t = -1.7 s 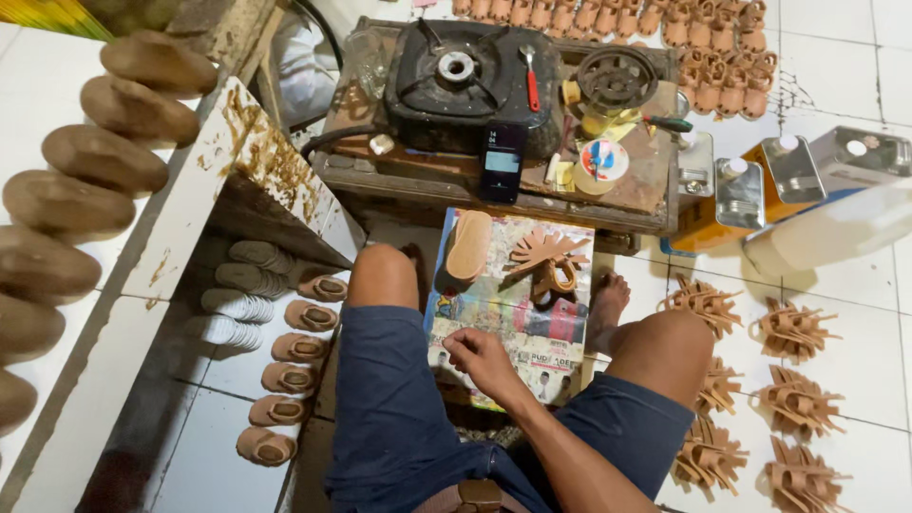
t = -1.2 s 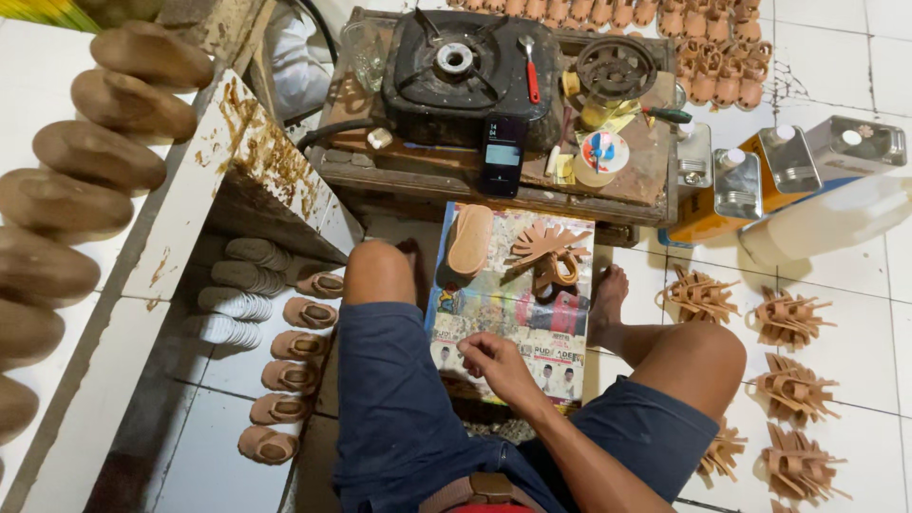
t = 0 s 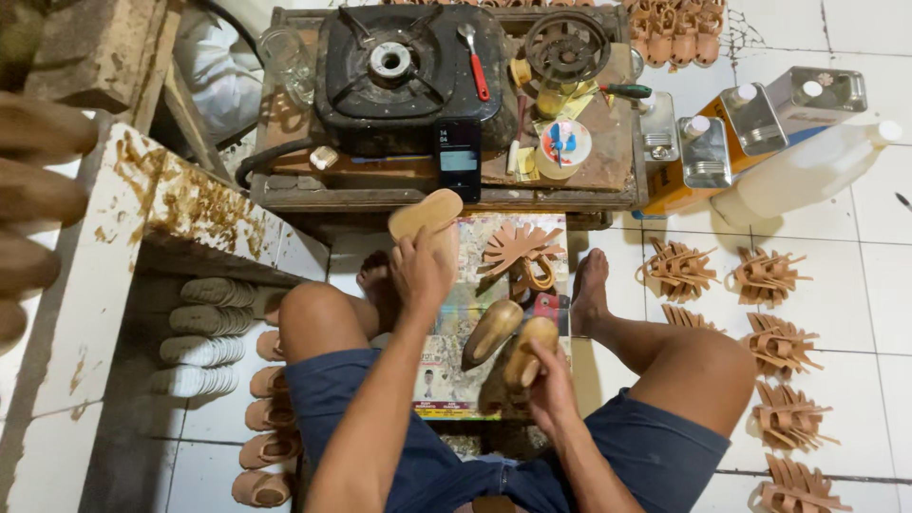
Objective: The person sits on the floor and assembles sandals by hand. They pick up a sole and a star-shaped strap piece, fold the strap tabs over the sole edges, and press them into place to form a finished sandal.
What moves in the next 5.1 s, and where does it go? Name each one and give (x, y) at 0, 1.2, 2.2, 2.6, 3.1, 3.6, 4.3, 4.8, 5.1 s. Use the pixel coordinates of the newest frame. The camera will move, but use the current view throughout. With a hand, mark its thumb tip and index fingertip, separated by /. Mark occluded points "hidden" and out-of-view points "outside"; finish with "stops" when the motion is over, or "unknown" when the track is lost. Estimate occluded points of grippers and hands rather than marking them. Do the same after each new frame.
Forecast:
wooden shoe last: (530, 352) (495, 354) (525, 371) (523, 365) (511, 382) (547, 353) (528, 358) (533, 354) (498, 330)
tan insole: (425, 215) (354, 250) (278, 267) (396, 240) (463, 349) (508, 298) (489, 306) (416, 337) (464, 324)
tan insole: hidden hidden (311, 325) (378, 327) (409, 394) (395, 275) (436, 250) stops
left hand: (446, 237)/(430, 214) (360, 264)/(345, 250) (292, 292)/(301, 291) (378, 284)/(389, 281) (434, 353)/(436, 353) (391, 279)/(383, 266) (459, 276)/(441, 247) (412, 321)/(441, 319) (462, 343)/(447, 305)
right hand: (536, 333)/(534, 321) (498, 304)/(509, 265) (532, 374)/(536, 320) (529, 373)/(539, 329) (530, 387)/(507, 338) (563, 351)/(543, 315) (541, 362)/(523, 320) (541, 368)/(525, 332) (502, 369)/(520, 323)

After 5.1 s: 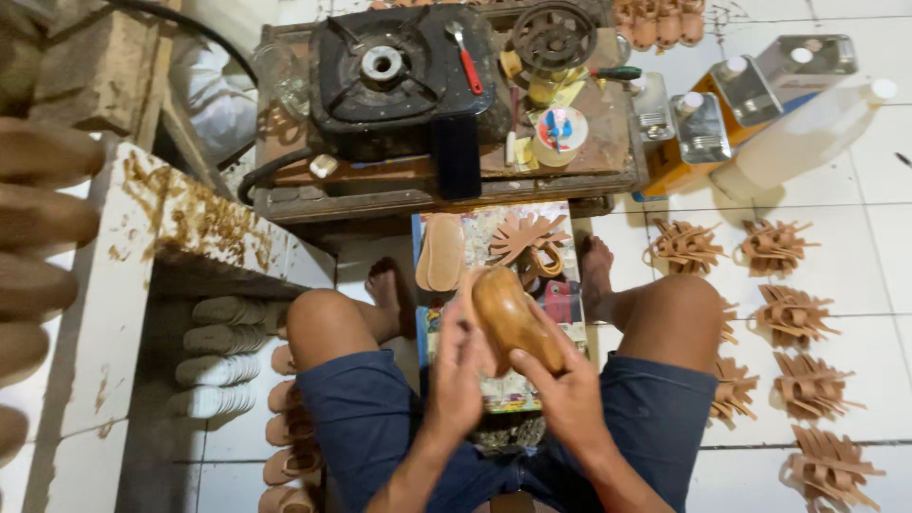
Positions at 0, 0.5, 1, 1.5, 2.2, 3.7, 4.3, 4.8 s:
wooden shoe last: (513, 319) (533, 329) (525, 334) (482, 364) (555, 281) hidden hidden (542, 375)
tan insole: (477, 316) (506, 282) (508, 285) (468, 324) hidden hidden hidden hidden
tan star-shaped strap piece: (526, 238) (526, 238) (526, 238) (528, 239) (663, 158) (511, 320) (496, 318) (510, 299)
left hand: (478, 334)/(459, 299) (557, 383)/(496, 277) (546, 383)/(495, 288) (495, 391)/(459, 318) (572, 319)/(562, 243) (504, 338)/(465, 286) (521, 369)/(526, 347) (535, 365)/(532, 324)
right hand: (521, 357)/(534, 310) (545, 379)/(575, 334) (536, 386)/(562, 341) (537, 255)/(543, 246) (634, 218)/(640, 213) (566, 392)/(574, 383) (526, 377)/(542, 370) (520, 375)/(556, 343)

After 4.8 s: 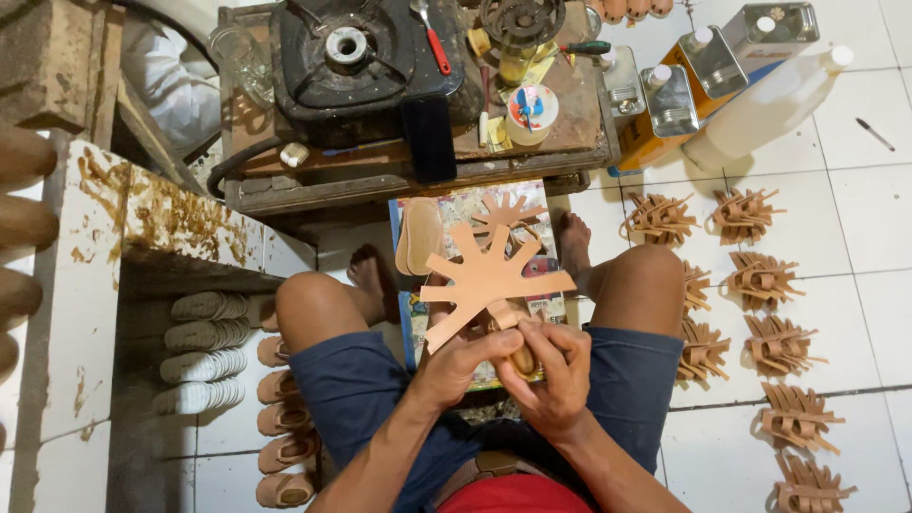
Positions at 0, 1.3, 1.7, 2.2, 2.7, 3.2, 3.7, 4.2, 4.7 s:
wooden shoe last: (519, 351) (511, 504) outside outside outside stops
tan star-shaped strap piece: (487, 279) (514, 441) (503, 449) (500, 448) (505, 445) (500, 442) (499, 447) (498, 452) (497, 454)
left hand: (512, 341)/(508, 303) outside/(503, 420) outside/(498, 425) outside/(501, 432) (508, 492)/(496, 449) (503, 492)/(490, 447) (502, 503)/(493, 450) (504, 507)/(491, 453) (500, 507)/(487, 454)
right hand: (498, 352)/(529, 319) (526, 471)/(543, 450) (518, 491)/(512, 455) (516, 492)/(509, 455) (524, 498)/(512, 462) (521, 490)/(510, 444) (524, 493)/(507, 442) (518, 496)/(502, 447) (521, 495)/(502, 436)

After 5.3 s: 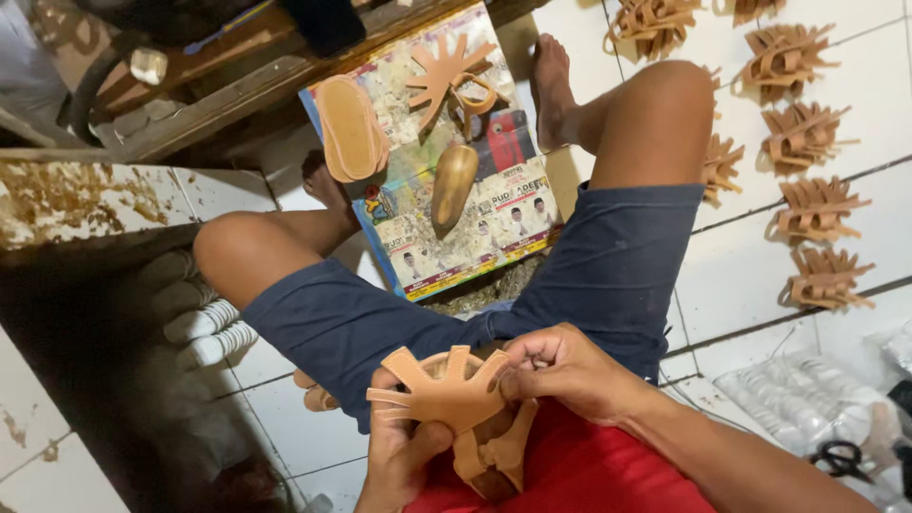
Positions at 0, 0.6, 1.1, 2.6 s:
wooden shoe last: (482, 430) (471, 430) (459, 440) (549, 405)
tan star-shaped strap piece: (446, 399) (430, 402) (413, 416) (570, 356)
left hand: (446, 429)/(423, 364) (419, 434)/(396, 366) (409, 447)/(393, 378) (503, 371)/(509, 373)
right hand: (508, 379)/(500, 382) (498, 380)/(485, 395) (483, 399)/(459, 377) (592, 359)/(553, 315)

